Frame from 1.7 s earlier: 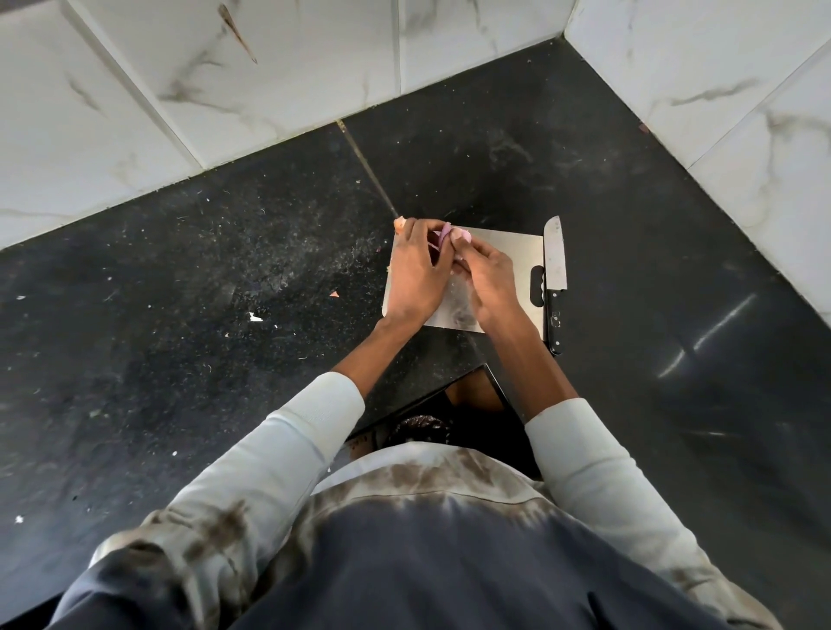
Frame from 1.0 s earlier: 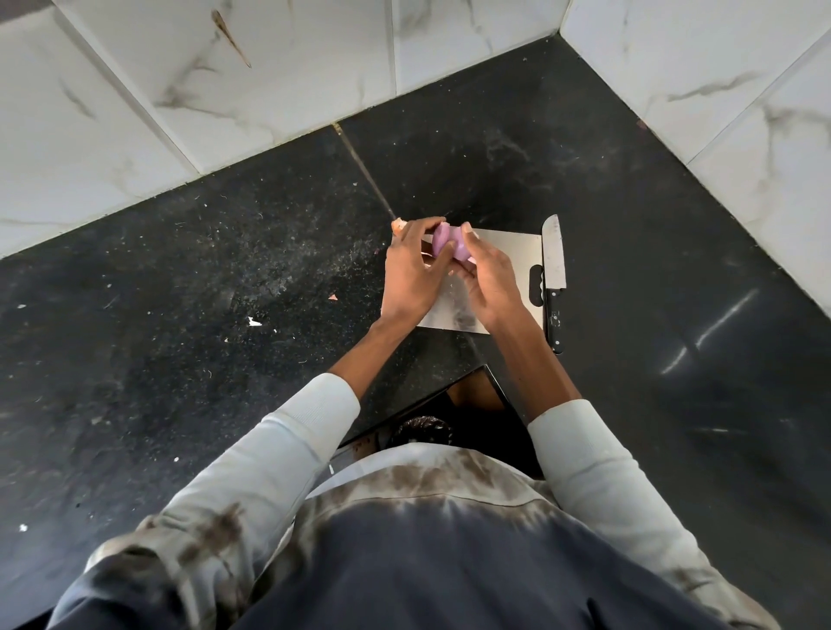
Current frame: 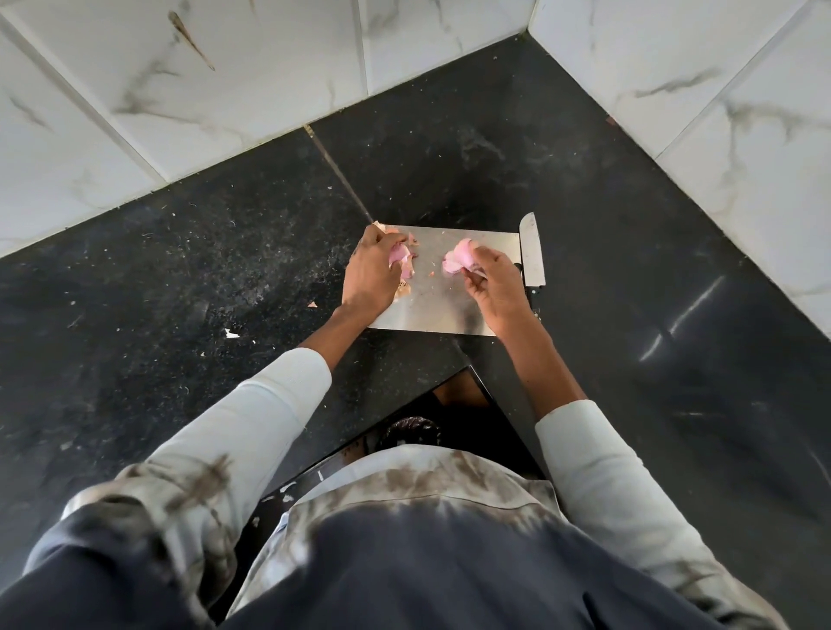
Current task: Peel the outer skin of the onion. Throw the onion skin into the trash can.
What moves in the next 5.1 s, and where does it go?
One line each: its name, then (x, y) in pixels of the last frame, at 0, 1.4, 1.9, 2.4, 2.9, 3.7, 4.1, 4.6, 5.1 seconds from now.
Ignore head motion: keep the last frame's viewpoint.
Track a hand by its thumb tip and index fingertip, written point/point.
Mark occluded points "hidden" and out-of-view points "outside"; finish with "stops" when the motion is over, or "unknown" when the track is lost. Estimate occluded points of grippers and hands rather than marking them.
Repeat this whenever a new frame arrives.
oval peeled red onion: (466, 253) hidden (480, 269) stops
bunch of onion skins: (403, 261) (394, 259) (395, 272) (397, 274) (402, 273) (395, 273) (415, 321) (449, 440) (427, 463)
left hand: (396, 262)/(401, 237) (340, 260)/(345, 246) (369, 278)/(371, 266) (381, 257)/(386, 246) (389, 252)/(387, 245) (386, 259)/(393, 281) (405, 315)/(415, 333) (438, 436)/(445, 452) (423, 464)/(425, 471)
right hand: (471, 247)/(475, 251) (434, 240)/(420, 215) (406, 265)/(386, 245) (403, 274)/(397, 246) (396, 299)/(428, 252) (390, 279)/(395, 269) (413, 328)/(418, 311) (460, 445)/(456, 445) (425, 473)/(428, 460)

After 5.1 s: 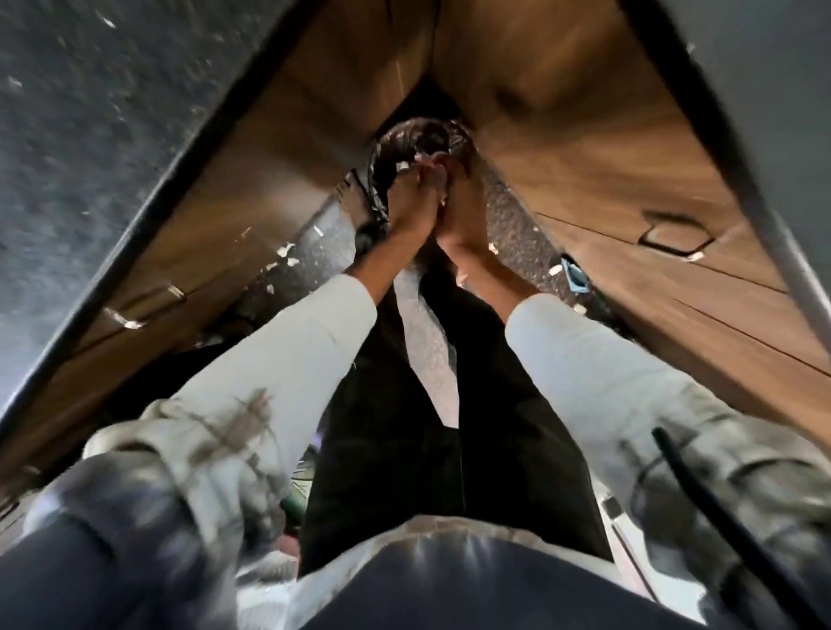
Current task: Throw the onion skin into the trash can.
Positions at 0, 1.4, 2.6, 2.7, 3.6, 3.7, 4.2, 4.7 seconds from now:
left hand: (425, 169)/(431, 181) outside unknown

